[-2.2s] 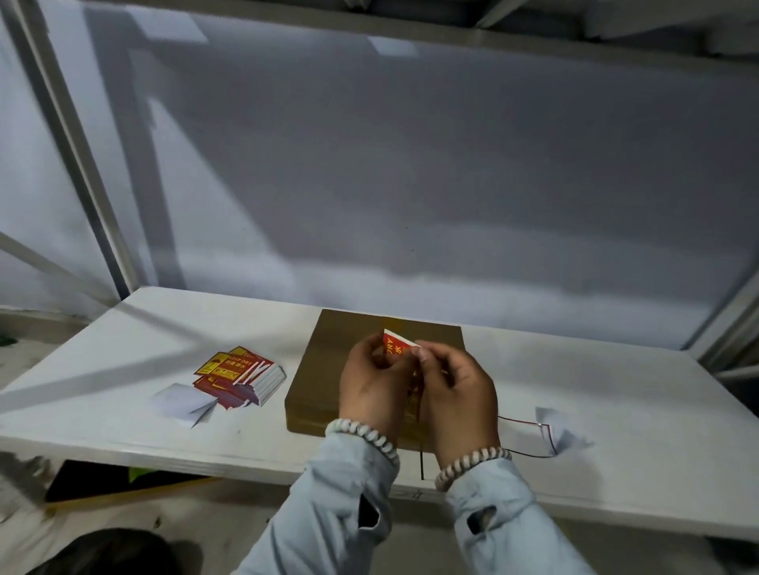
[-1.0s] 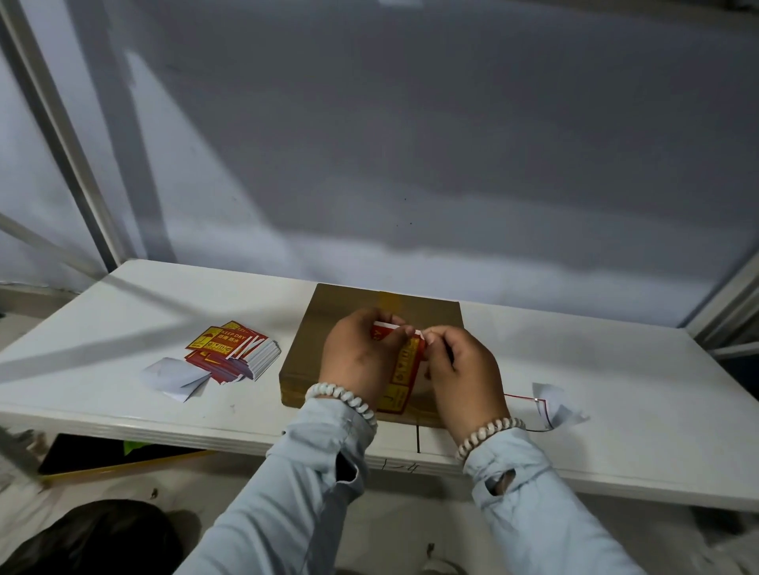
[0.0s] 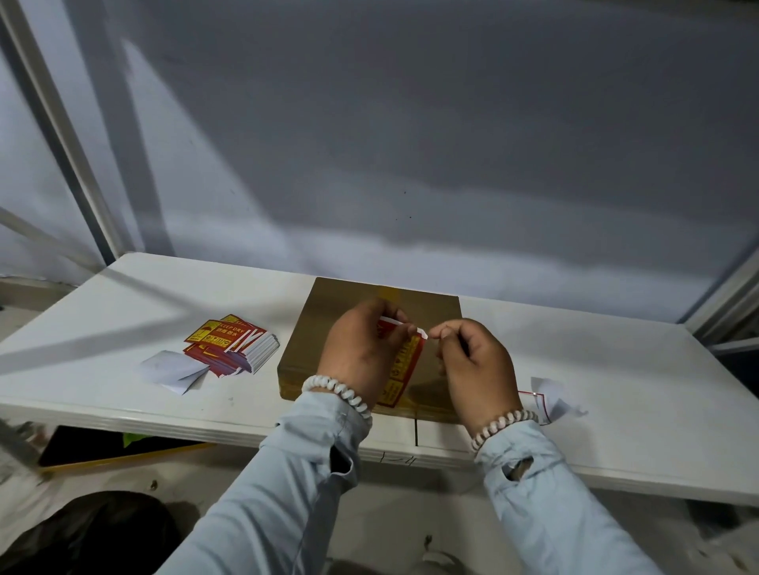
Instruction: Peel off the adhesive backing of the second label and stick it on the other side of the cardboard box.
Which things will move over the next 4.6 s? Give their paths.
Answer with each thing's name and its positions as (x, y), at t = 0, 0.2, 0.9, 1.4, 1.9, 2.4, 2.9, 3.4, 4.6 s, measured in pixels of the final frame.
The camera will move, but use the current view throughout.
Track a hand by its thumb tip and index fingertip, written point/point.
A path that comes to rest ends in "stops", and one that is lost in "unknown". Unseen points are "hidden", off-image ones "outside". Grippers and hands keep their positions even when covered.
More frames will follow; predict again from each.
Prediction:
red and yellow KEEP DRY label: (401, 362) (400, 363) (400, 360) (425, 335) (427, 320) (444, 333) (509, 339) (591, 362) (508, 337)
white label backing paper: hidden hidden hidden hidden (428, 321) (478, 317) (547, 335) (620, 360) (524, 336)
thin red label border strip: hidden hidden hidden hidden hidden (393, 327) (358, 321) (511, 337) (495, 407)
left hand: (411, 321)/(407, 321) (412, 322)/(408, 324) (415, 330)/(403, 318) (426, 329)/(423, 331) (407, 328)/(415, 337) (357, 321)/(371, 324) (332, 324)/(354, 328) (482, 349)/(486, 351) (479, 332)/(491, 339)
right hand: (447, 329)/(430, 335) (428, 334)/(424, 339) (421, 347)/(417, 352) (437, 327)/(425, 331) (434, 331)/(425, 334) (494, 342)/(480, 348) (550, 364)/(537, 361) (609, 379)/(586, 384) (523, 348)/(513, 345)

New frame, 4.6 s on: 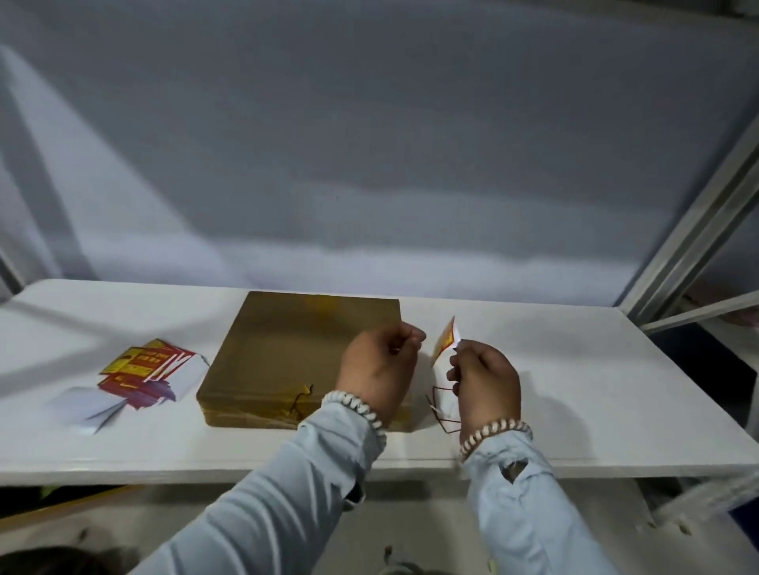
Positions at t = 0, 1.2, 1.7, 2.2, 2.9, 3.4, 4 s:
brown cardboard box: (308, 356) (308, 356) (308, 356) (308, 356) (308, 356) (323, 353) (324, 353)
red and yellow KEEP DRY label: (446, 340) (359, 347) (305, 338) (318, 335) (363, 344) (354, 394) (317, 422)
white label backing paper: (455, 339) (404, 346) (460, 416) (481, 401) (484, 408) stops
left hand: (414, 337)/(425, 344) (330, 344)/(339, 359) (286, 333)/(299, 345) (297, 329)/(310, 341) (380, 360)/(381, 360) (306, 389)/(299, 371) (295, 412)/(292, 402)
right hand: (461, 350)/(450, 348) (431, 361)/(419, 367) (497, 396)/(486, 399) (474, 403)/(477, 384) (380, 345)/(372, 361) (372, 394)/(371, 394) (332, 420)/(335, 420)

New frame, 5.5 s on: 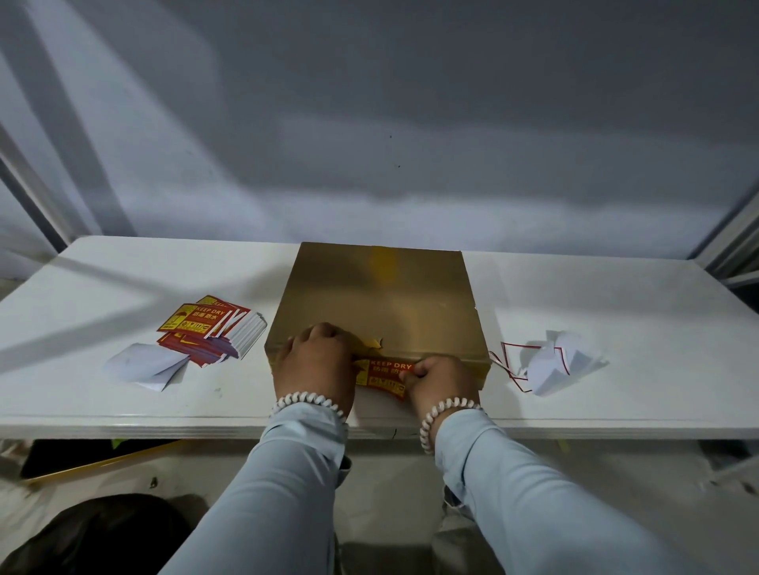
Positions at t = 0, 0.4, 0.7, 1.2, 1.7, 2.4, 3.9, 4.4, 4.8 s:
brown cardboard box: (379, 311) (379, 311) (379, 311) (379, 311) (379, 311) (379, 311) (379, 311) (384, 304) (400, 292)
red and yellow KEEP DRY label: (382, 376) (384, 375) (383, 375) (379, 371) (382, 369) (381, 366) (379, 367) (398, 354) (428, 349)
left hand: (354, 355)/(356, 339) (357, 355)/(352, 336) (355, 353)/(351, 338) (339, 359)/(339, 334) (371, 370)/(344, 317) (368, 370)/(346, 319) (300, 373)/(280, 313) (286, 294)/(276, 320) (341, 283)/(338, 307)
right hand: (401, 368)/(408, 370) (403, 366)/(408, 371) (405, 364)/(409, 381) (403, 352)/(420, 360) (389, 383)/(410, 322) (390, 371)/(404, 321) (431, 368)/(422, 322) (463, 315)/(476, 320) (424, 313)/(447, 282)

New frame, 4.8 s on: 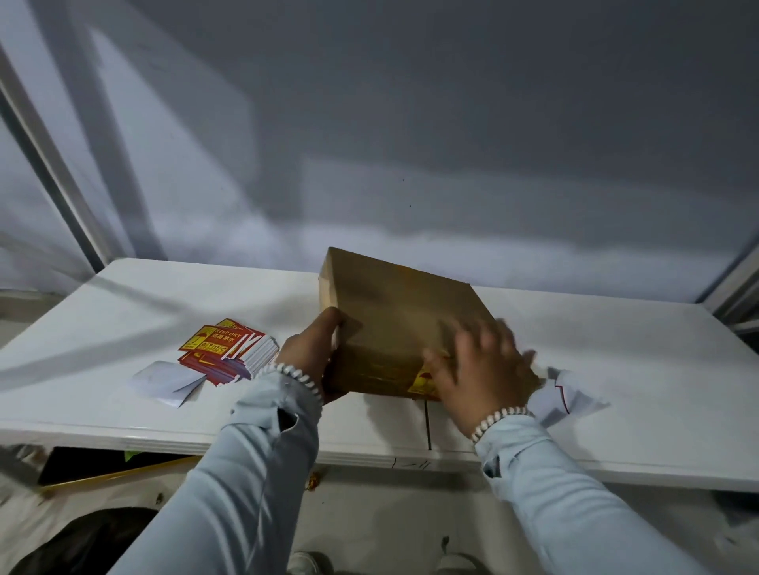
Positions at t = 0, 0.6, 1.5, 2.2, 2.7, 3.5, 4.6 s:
brown cardboard box: (403, 326) (412, 327) (344, 323) (401, 342) (350, 310) (407, 314) (396, 350)
red and yellow KEEP DRY label: (427, 382) (494, 359) hidden hidden hidden hidden hidden
left hand: (349, 316)/(346, 337) (317, 296)/(350, 335) (353, 294)/(306, 343) (326, 297)/(350, 344) (354, 287)/(363, 308) (285, 299)/(298, 325) (306, 368)/(317, 374)
right hand: (424, 347)/(448, 318) (369, 388)/(396, 297) (381, 388)/(382, 295) (463, 378)/(449, 301) (468, 315)/(466, 316) (517, 314)/(510, 334) (497, 388)/(491, 383)

